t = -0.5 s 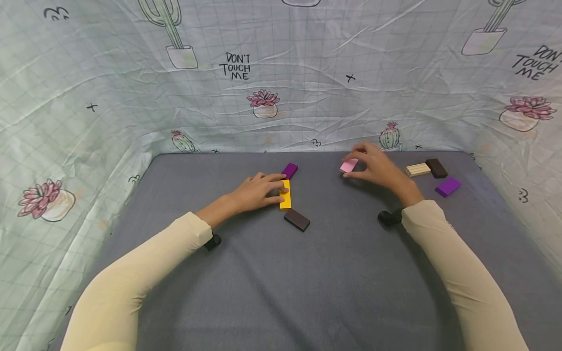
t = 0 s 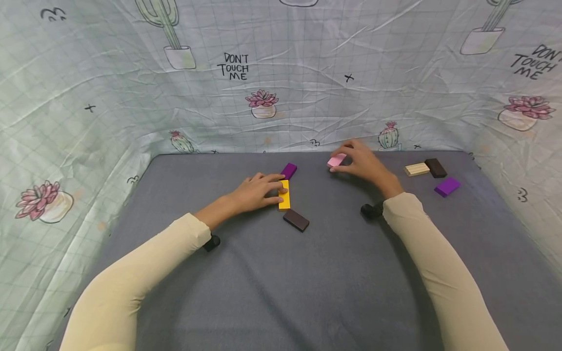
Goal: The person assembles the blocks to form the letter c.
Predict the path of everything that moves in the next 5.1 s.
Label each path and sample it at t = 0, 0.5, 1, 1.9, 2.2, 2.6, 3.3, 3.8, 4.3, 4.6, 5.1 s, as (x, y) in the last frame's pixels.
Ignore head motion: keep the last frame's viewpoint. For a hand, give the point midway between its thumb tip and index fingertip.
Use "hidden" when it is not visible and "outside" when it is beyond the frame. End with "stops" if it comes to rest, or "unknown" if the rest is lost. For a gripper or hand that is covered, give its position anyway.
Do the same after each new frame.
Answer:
light pink block: (337, 160) (324, 158) (318, 159) (311, 161) (305, 160) stops
right hand: (331, 165) (318, 162) (311, 163) (309, 163) (303, 161) stops

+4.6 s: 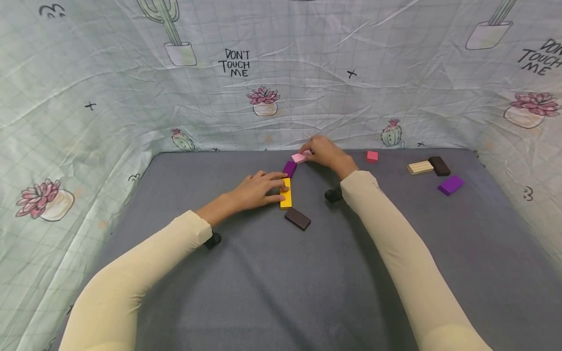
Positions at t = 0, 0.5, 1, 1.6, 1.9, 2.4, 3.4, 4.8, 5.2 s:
right hand: (300, 156) (302, 157) (310, 155) (376, 156) (404, 159) (442, 169) (446, 185) (447, 188) (438, 183)

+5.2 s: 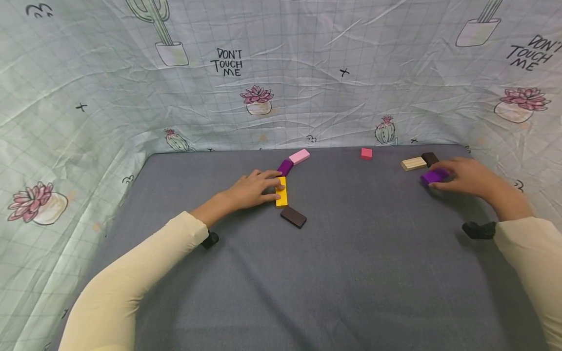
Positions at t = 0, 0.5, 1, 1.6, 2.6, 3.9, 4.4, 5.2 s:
bright violet block: (434, 177) (417, 171) (402, 167) (376, 161) (342, 162) (333, 154) (325, 150) (322, 150)
right hand: (431, 179) (414, 174) (398, 170) (372, 162) (340, 156) (327, 154) (321, 151) (317, 151)

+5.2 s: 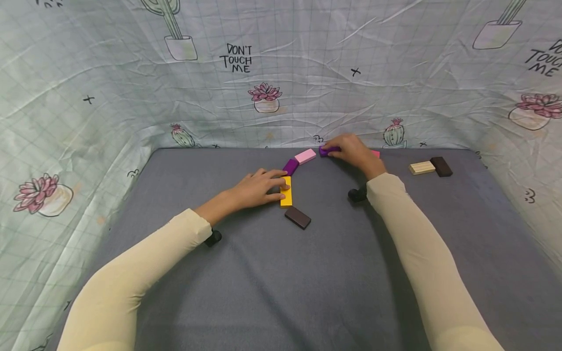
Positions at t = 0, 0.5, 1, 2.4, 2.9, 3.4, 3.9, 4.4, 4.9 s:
right hand: (324, 151) (322, 151) (320, 153) (371, 156) (413, 162) (424, 167) (422, 168) (422, 168) (416, 167)

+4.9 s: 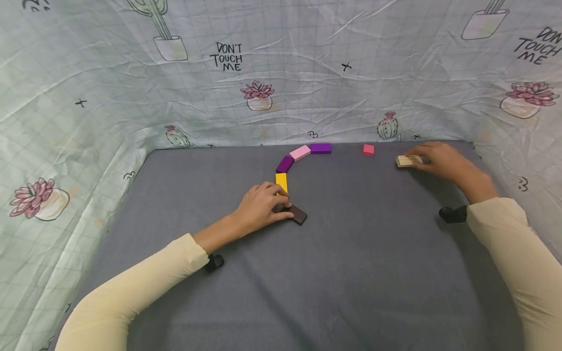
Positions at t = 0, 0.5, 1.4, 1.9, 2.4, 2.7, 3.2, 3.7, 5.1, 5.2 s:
natural wood block: (408, 161) (405, 164) (393, 168) (386, 170) (377, 176) (367, 184) (345, 204) (328, 217) (321, 220) (321, 220)
right hand: (410, 161) (405, 164) (394, 169) (388, 171) (378, 178) (368, 185) (345, 204) (328, 217) (317, 224) (317, 224)

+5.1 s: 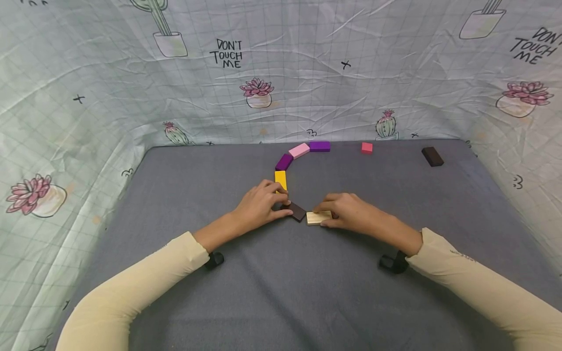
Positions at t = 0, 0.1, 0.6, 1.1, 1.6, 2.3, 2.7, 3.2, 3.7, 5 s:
dark brown block: (432, 156) (432, 156) (432, 156) (432, 156) (432, 156) (432, 156) (432, 156) (434, 153) (432, 154) (405, 167)
right hand: (316, 221) (316, 221) (316, 221) (376, 176) (438, 153) (444, 154) (438, 151) (429, 155) (429, 155) (403, 171)

